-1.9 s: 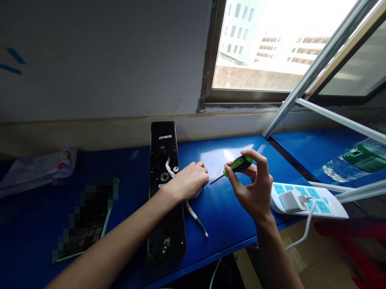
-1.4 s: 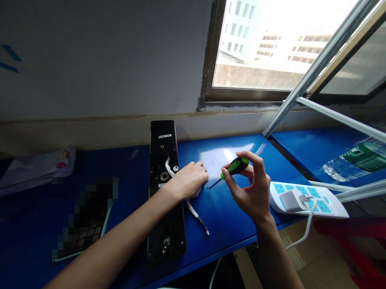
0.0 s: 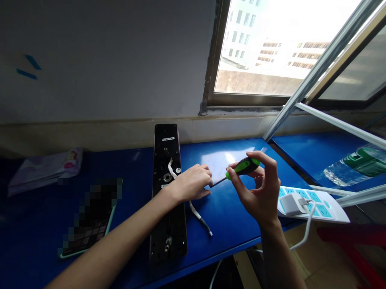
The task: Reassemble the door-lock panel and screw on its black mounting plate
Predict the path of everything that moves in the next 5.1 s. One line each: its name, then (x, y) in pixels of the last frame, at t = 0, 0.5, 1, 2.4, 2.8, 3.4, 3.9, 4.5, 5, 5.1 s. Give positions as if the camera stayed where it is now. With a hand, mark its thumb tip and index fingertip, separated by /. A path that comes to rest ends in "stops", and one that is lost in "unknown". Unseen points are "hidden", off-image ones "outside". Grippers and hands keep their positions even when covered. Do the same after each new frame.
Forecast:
green and black screwdriver: (238, 169) (243, 161) (147, 156) (169, 185) (167, 184) (160, 178) (163, 180) (166, 180) (167, 181) (170, 183)
small black screw: (210, 186) (201, 182) (150, 181) (141, 208) hidden hidden hidden hidden hidden hidden
left hand: (209, 193)/(210, 191) (206, 184)/(204, 187) (161, 196)/(165, 180) (171, 205)/(163, 177) stops
right hand: (230, 171)/(244, 154) (229, 166)/(259, 139) (144, 170)/(124, 131) (176, 181)/(166, 161) (174, 177)/(162, 158) (173, 174)/(147, 149) (166, 181)/(148, 157) (174, 178)/(157, 152) (182, 178)/(160, 153) (179, 180)/(163, 161)

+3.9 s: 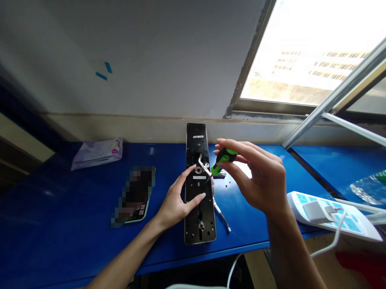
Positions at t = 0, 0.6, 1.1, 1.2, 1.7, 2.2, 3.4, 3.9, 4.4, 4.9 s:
green and black screwdriver: (221, 161) (224, 161) (224, 163) (226, 164) (231, 164) (225, 159) (222, 165) (237, 162) (258, 164) (258, 167)
left hand: (203, 194)/(195, 167) (203, 193)/(195, 166) (203, 194)/(195, 166) (203, 194)/(195, 166) (203, 193)/(195, 167) (203, 193)/(195, 167) (203, 194)/(196, 168) (204, 190)/(203, 163) (227, 178)/(231, 185) (227, 178)/(229, 184)
right hand: (220, 164)/(215, 141) (226, 163)/(223, 138) (232, 163)/(226, 139) (228, 165)/(226, 146) (229, 162)/(235, 142) (228, 159)/(227, 135) (224, 174)/(218, 146) (236, 167)/(241, 142) (257, 165)/(259, 150) (256, 168)/(259, 155)

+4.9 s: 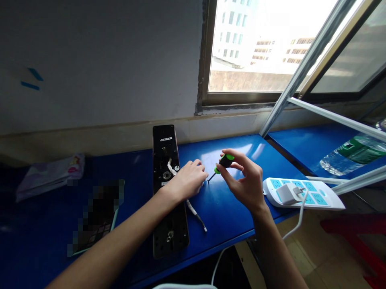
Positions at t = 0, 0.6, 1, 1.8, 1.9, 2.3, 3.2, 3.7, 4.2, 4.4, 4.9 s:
green and black screwdriver: (221, 165) (236, 163) (207, 168) (159, 178) (154, 181) (141, 187) (141, 204) (123, 223) (105, 233) (96, 241) (99, 241)
small black screw: hidden (197, 179) (173, 190) (145, 200) (145, 200) (145, 209) (101, 245) (87, 260) hidden hidden hidden
left hand: (202, 179)/(205, 184) (201, 182)/(203, 177) (184, 190)/(183, 191) (165, 196)/(163, 198) (164, 198)/(162, 200) (167, 206)/(165, 205) (160, 226)/(154, 182) (160, 226)/(167, 200) (160, 229)/(164, 221) (159, 229)/(159, 231) (160, 226)/(168, 198)
right hand: (220, 166)/(221, 152) (231, 167)/(257, 138) (206, 176)/(227, 134) (163, 181)/(162, 144) (155, 184)/(154, 148) (154, 193)/(128, 158) (152, 209)/(123, 187) (140, 223)/(103, 211) (117, 236)/(72, 235) (107, 242)/(53, 245) (117, 234)/(68, 236)

